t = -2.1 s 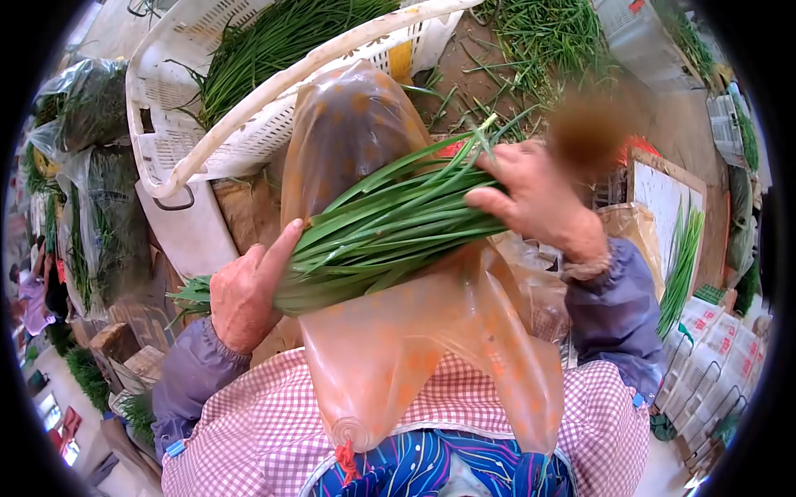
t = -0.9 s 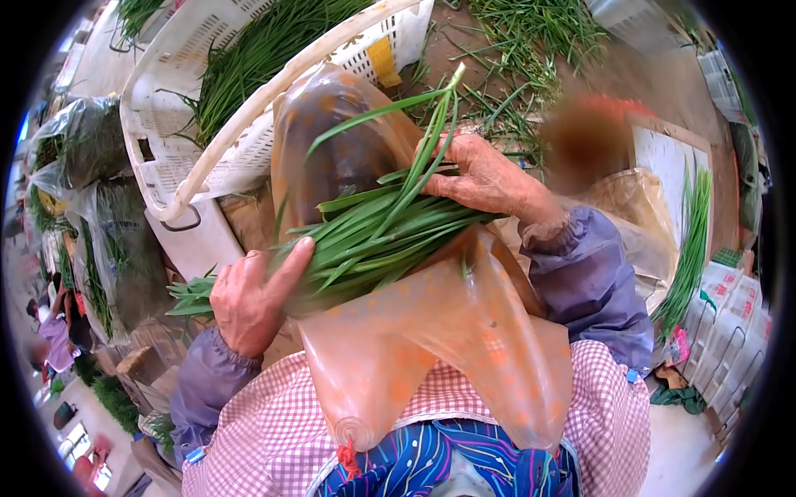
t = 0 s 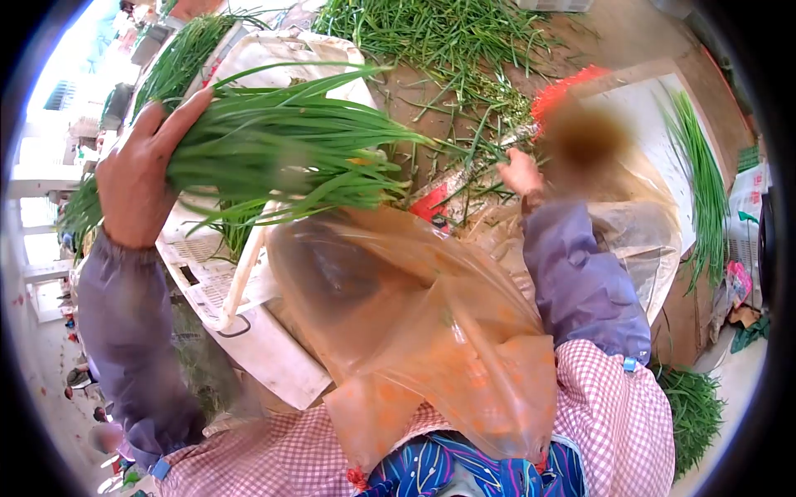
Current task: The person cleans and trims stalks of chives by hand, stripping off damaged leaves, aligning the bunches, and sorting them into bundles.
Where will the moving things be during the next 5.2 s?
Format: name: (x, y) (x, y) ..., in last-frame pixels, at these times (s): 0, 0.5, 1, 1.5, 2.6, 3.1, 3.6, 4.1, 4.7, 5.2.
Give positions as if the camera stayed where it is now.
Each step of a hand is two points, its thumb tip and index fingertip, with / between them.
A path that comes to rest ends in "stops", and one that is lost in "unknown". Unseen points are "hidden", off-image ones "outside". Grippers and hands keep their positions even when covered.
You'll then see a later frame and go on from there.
bunch of green chives: (267, 147) (356, 193) (404, 251) (445, 253) (413, 254) (409, 258) (408, 257) (413, 252) (407, 261) (420, 254)
left hand: (183, 146)/(208, 89) (230, 285)/(237, 243) (288, 388)/(284, 342) (410, 261)/(435, 195) (393, 290)/(409, 232) (388, 289)/(401, 230) (390, 286)/(407, 228) (405, 299)/(404, 225) (386, 292)/(406, 224) (391, 273)/(411, 226)
right hand: (501, 164)/(509, 153) (397, 199)/(379, 204) (417, 167)/(373, 158) (466, 172)/(421, 179) (547, 78)/(544, 65) (461, 221)/(458, 220) (475, 198)/(475, 189) (549, 70)/(557, 64) (448, 85)/(452, 103) outside

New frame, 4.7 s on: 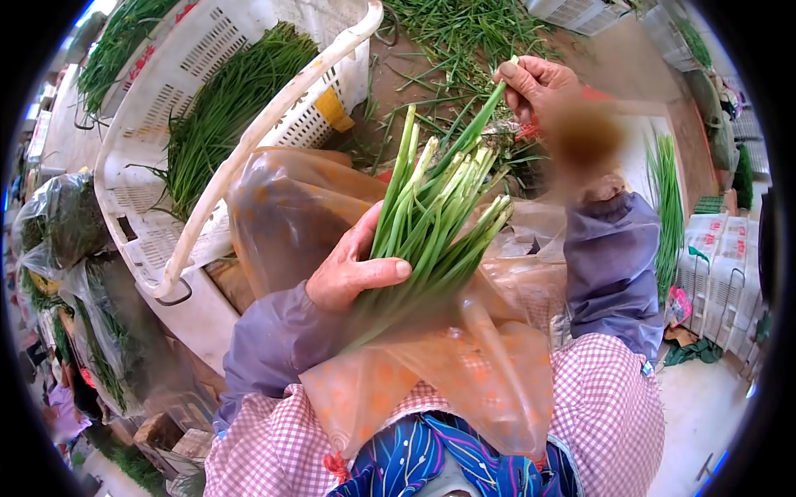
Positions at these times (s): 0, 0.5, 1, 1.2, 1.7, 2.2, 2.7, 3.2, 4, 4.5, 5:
bunch of green chives: (423, 236) (434, 229) (429, 250) (425, 244) (416, 255) (415, 265) (427, 240) (438, 235) (456, 242) (442, 245) (434, 244)
left hand: (407, 269)/(415, 194) (409, 248)/(418, 198) (395, 265)/(422, 201) (405, 257)/(418, 206) (393, 235)/(415, 195) (395, 248)/(409, 207) (396, 253)/(408, 201) (442, 275)/(432, 202) (464, 272)/(470, 212) (460, 277)/(468, 232) (448, 270)/(460, 217)

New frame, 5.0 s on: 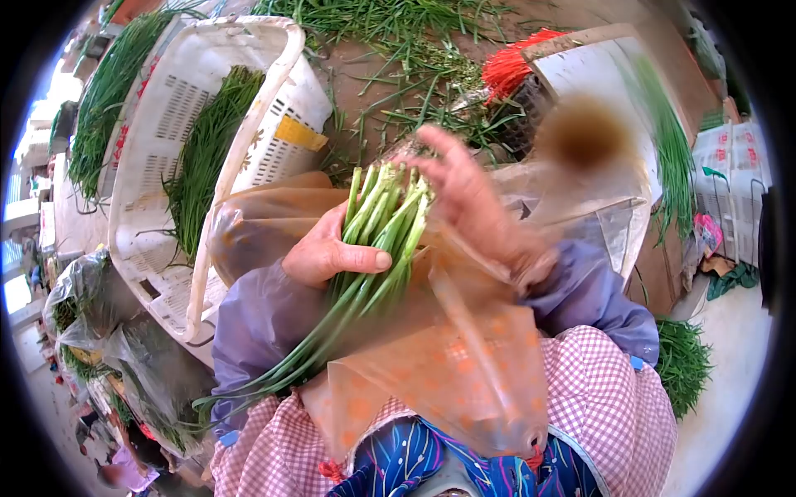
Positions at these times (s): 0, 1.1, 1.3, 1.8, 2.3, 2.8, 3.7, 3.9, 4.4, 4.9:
bunch of green chives: (379, 242) (350, 207) (350, 203) (355, 198) (357, 201) (385, 205) (403, 209) (402, 209) (515, 63) (664, 127)
thin bunch of cleaned chives: (669, 149) (669, 149) (669, 149) (669, 149) (669, 149) (661, 110) (629, 102) (646, 122) (700, 160) (700, 160)
red plastic tie strip: hidden hidden (544, 40) outside (583, 107) (561, 100) stops
left hand: (391, 264)/(406, 207) (380, 174)/(381, 149) (381, 161)/(381, 143) (392, 160)/(391, 143) (403, 163)/(403, 146) (439, 168)/(433, 153) (460, 173)/(454, 159) (458, 176)/(453, 159) outside unknown
right hand: (440, 158)/(419, 134) (511, 31)/(509, 21) (533, 48)/(533, 48) outside (611, 69)/(615, 69) (652, 110)/(673, 90) (605, 93)/(612, 69) (628, 117)/(639, 95) (564, 148)/(566, 19) (697, 165)/(683, 115)

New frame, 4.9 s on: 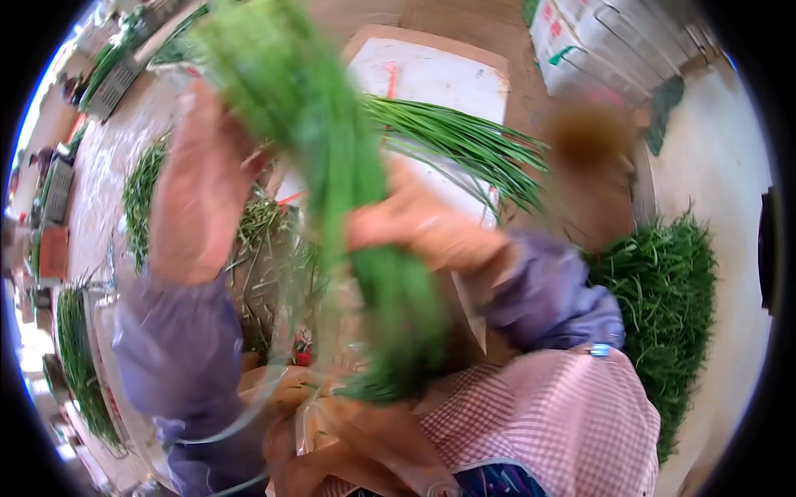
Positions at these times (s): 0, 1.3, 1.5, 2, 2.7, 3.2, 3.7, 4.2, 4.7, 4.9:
bunch of green chives: (342, 186) (402, 166) stops
thick bunch of green chives: hidden hidden hidden hidden hidden (192, 424) (193, 425) (164, 409) stops
left hand: (195, 95)/(253, 83) (356, 219)/(356, 194) (341, 225)/(339, 195) (276, 375)/(267, 345) outside outside outside (196, 470)/(178, 469) (156, 418)/(152, 413) (157, 410)/(149, 406)
right hand: (336, 246)/(315, 174) (364, 118)/(361, 92) (324, 99)/(325, 91) (250, 48)/(251, 48) (159, 411)/(154, 409) (201, 430)/(184, 435) (201, 433)/(189, 431) (168, 415)/(158, 409) (177, 409)/(155, 405) (143, 415)/(122, 399)

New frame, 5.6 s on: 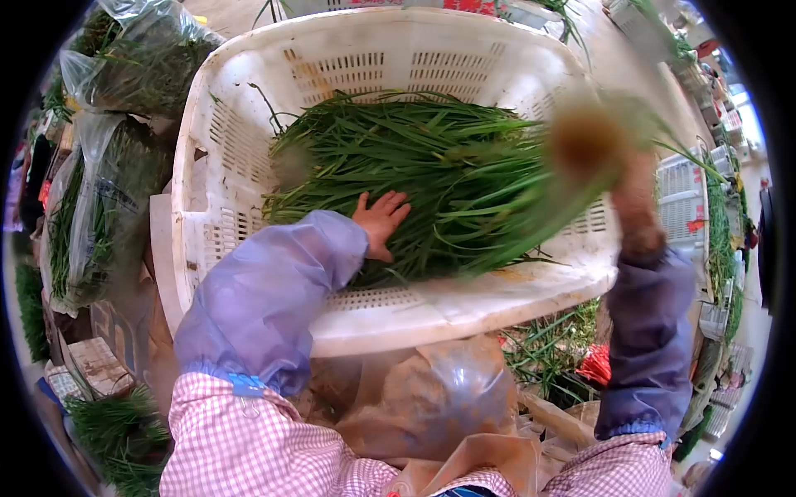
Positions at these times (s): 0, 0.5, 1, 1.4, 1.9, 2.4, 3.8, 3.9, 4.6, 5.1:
thick bunch of green chives: (535, 180) (692, 275) (537, 458) (530, 450) (559, 464) (527, 441) (547, 409) (553, 409) (610, 393) (520, 388)

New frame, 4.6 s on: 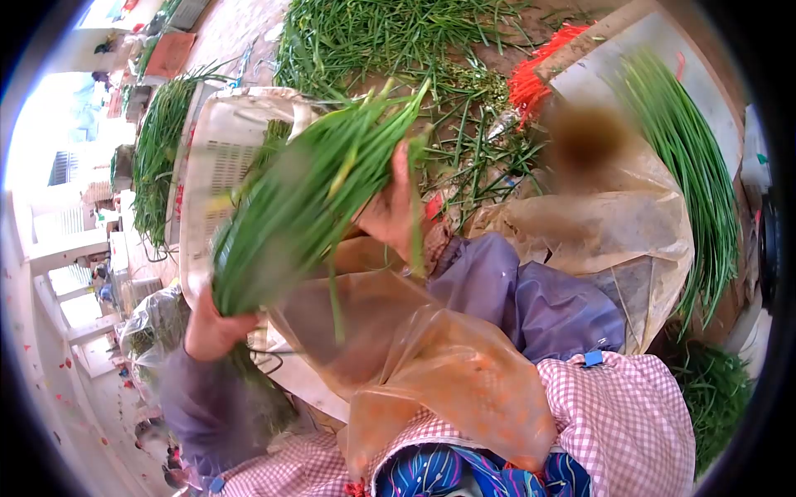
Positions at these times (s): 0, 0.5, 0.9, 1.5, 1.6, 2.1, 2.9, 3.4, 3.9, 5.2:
thick bunch of green chives: (311, 199) (301, 266) (318, 265) (319, 262) (311, 272) (323, 255) (326, 261) (331, 258) (311, 283) (319, 290)
left hand: (258, 310)/(256, 273) (290, 380)/(286, 360) (313, 387)/(310, 377) (320, 383)/(317, 382) (312, 379)/(311, 380) (319, 381)/(318, 377) (315, 364)/(325, 360) (317, 371)/(327, 363) (325, 373)/(332, 363) (310, 390)/(308, 369)
right hand: (396, 139)/(340, 142) (363, 149)/(350, 154) (380, 143)/(395, 149) (392, 187)/(395, 187) (371, 214)/(377, 211) (370, 205)/(371, 192) (380, 172)/(386, 161) (431, 158)/(430, 152) (338, 324)/(329, 321) (325, 172)/(336, 169)

